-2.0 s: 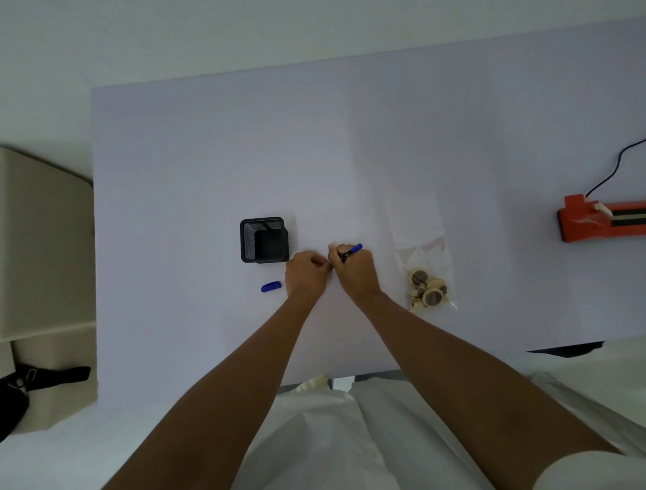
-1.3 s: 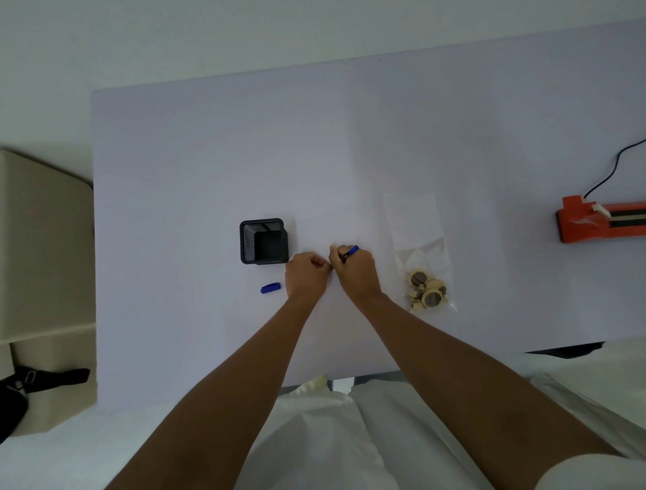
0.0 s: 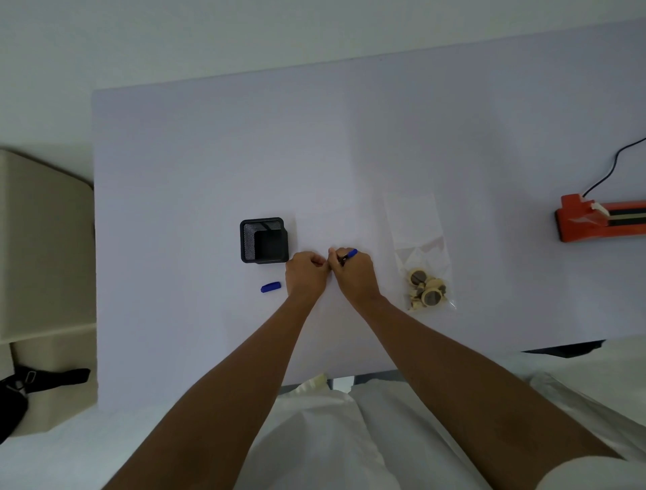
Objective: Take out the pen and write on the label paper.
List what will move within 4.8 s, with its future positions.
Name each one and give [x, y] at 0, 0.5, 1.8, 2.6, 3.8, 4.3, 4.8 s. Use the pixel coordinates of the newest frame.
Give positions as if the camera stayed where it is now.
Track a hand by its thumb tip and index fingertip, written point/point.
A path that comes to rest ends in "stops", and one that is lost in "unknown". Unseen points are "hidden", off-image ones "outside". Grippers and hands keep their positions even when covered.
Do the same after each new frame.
blue and black pen: [346, 258] [348, 257] [353, 258] [352, 263] [324, 256] [312, 248] [309, 229]
blue pen cap: [271, 287] [271, 287] [271, 287] [271, 287] [268, 276] [265, 269] [266, 253]
left hand: [329, 257]/[327, 264] [329, 258]/[327, 263] [328, 260]/[327, 264] [329, 264]/[327, 267] [262, 284]/[266, 273] [254, 274]/[262, 266] [253, 254]/[269, 260]
right hand: [334, 250]/[342, 273] [337, 250]/[344, 271] [340, 253]/[346, 274] [333, 251]/[334, 270] [299, 238]/[287, 268] [287, 229]/[275, 262] [273, 228]/[266, 248]

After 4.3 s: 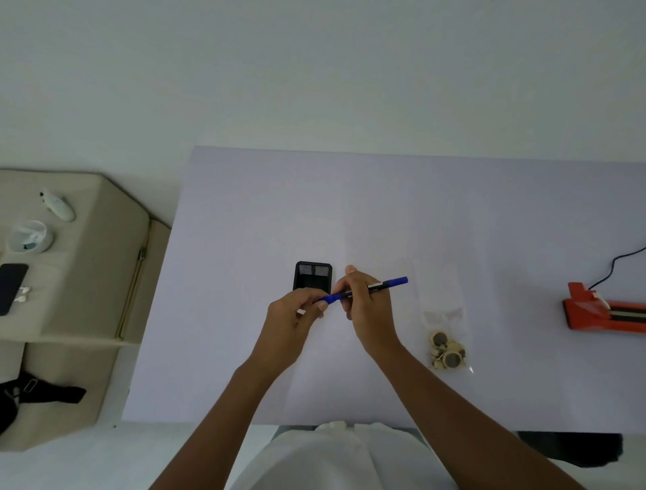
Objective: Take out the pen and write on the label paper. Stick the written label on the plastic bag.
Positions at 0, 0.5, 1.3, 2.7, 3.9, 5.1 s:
blue and black pen: [367, 289] [371, 272] [309, 282] [310, 215] stops
blue pen cap: [328, 299] [336, 285] [293, 266] [303, 203] stops
black mesh pen holder: [313, 278] [313, 278] [313, 278] [315, 220] stops
small white label: hidden hidden hidden [370, 315] [377, 316] [392, 289]
left hand: [320, 301]/[325, 297] [328, 283]/[338, 291] [304, 266]/[292, 278] [305, 228]/[301, 218] [359, 316]/[365, 306] [373, 287]/[383, 288]
right hand: [352, 270]/[338, 294] [343, 267]/[338, 281] [344, 276]/[343, 280] [336, 232]/[326, 217] [385, 324]/[376, 309] [400, 286]/[394, 285]

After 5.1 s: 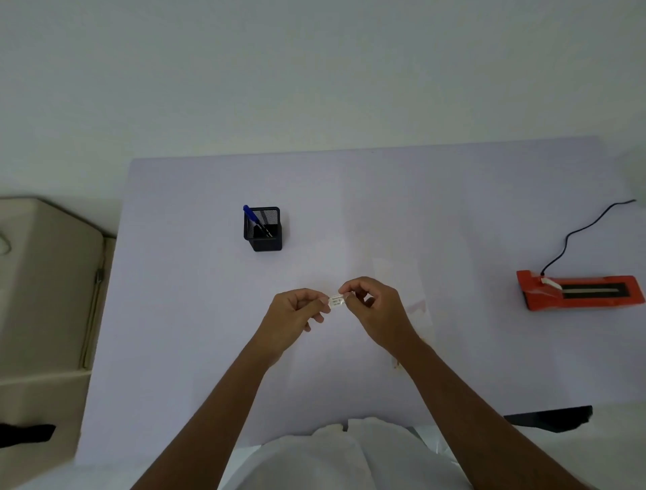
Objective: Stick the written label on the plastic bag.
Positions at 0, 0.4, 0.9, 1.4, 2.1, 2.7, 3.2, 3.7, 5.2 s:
small white label: [337, 300] [334, 289] [331, 284] [332, 284] [360, 291] [365, 299] [372, 300] [403, 291] [407, 313]
label backing paper: hidden hidden hidden [327, 284] [310, 315] hidden hidden [332, 302] [332, 302]
left hand: [321, 299]/[331, 299] [318, 289]/[327, 290] [323, 284]/[328, 290] [325, 282]/[327, 285] [309, 315]/[304, 323] [332, 308]/[337, 309] [365, 302]/[372, 299] [384, 300]/[388, 292] [400, 311]/[397, 318]
right hand: [349, 294]/[342, 294] [346, 284]/[342, 281] [336, 287]/[342, 283] [335, 283]/[332, 281] [367, 292]/[362, 291] [370, 297]/[367, 299] [399, 311]/[380, 301] [416, 293]/[413, 293] [413, 314]/[416, 318]

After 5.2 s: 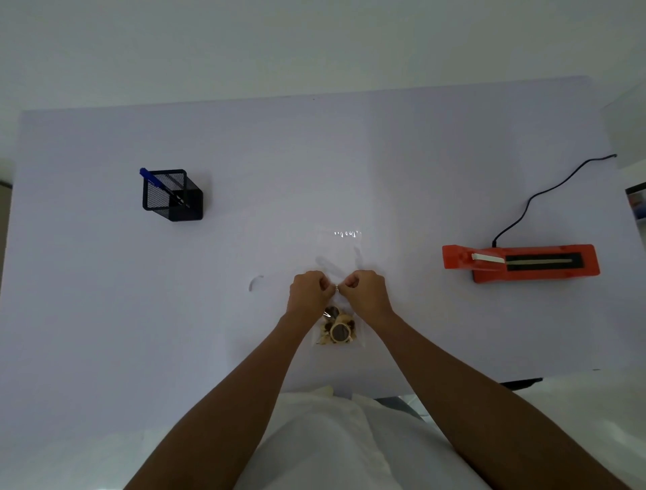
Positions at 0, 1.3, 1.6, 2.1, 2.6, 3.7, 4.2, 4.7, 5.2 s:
small white label: [337, 288] [332, 289] [336, 288] [334, 288] [337, 288] [315, 186] [310, 171] stops
clear plastic bag of buttons: [339, 299] [339, 299] [339, 299] [339, 299] [339, 298] [316, 199] [312, 183] stops
left hand: [331, 286]/[326, 293] [324, 286]/[318, 293] [322, 287]/[317, 293] [327, 284]/[316, 291] [318, 289]/[313, 294] [300, 225]/[297, 216] [289, 204]/[291, 195] [283, 205]/[280, 194] [369, 284]/[364, 265]
right hand: [345, 289]/[349, 293] [335, 285]/[354, 279] [353, 284]/[360, 280] [340, 284]/[355, 278] [360, 286]/[366, 286] [343, 211]/[343, 201] [342, 201]/[339, 187] [340, 207]/[342, 184] [456, 234]/[445, 214]

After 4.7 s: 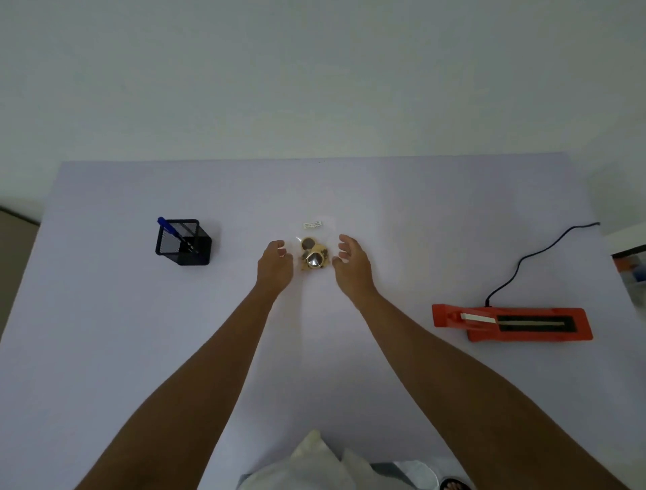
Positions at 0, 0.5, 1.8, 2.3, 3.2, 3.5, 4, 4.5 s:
orange heat sealer: [520, 323] [520, 323] [538, 319] [533, 318] [504, 281] [492, 239] [477, 221] [481, 222]
left hand: [285, 256]/[283, 245] [361, 337]/[357, 318] [599, 330]/[584, 299] [537, 347]/[521, 299] [500, 302]/[489, 267] [486, 258]/[476, 231] [472, 234]/[464, 210] [475, 237]/[465, 198]
right hand: [338, 260]/[341, 239] [441, 295]/[429, 276] [642, 310]/[608, 311] [636, 307]/[619, 293] [596, 289]/[578, 292] [579, 240]/[564, 239] [553, 220]/[540, 220] [558, 224]/[544, 221]

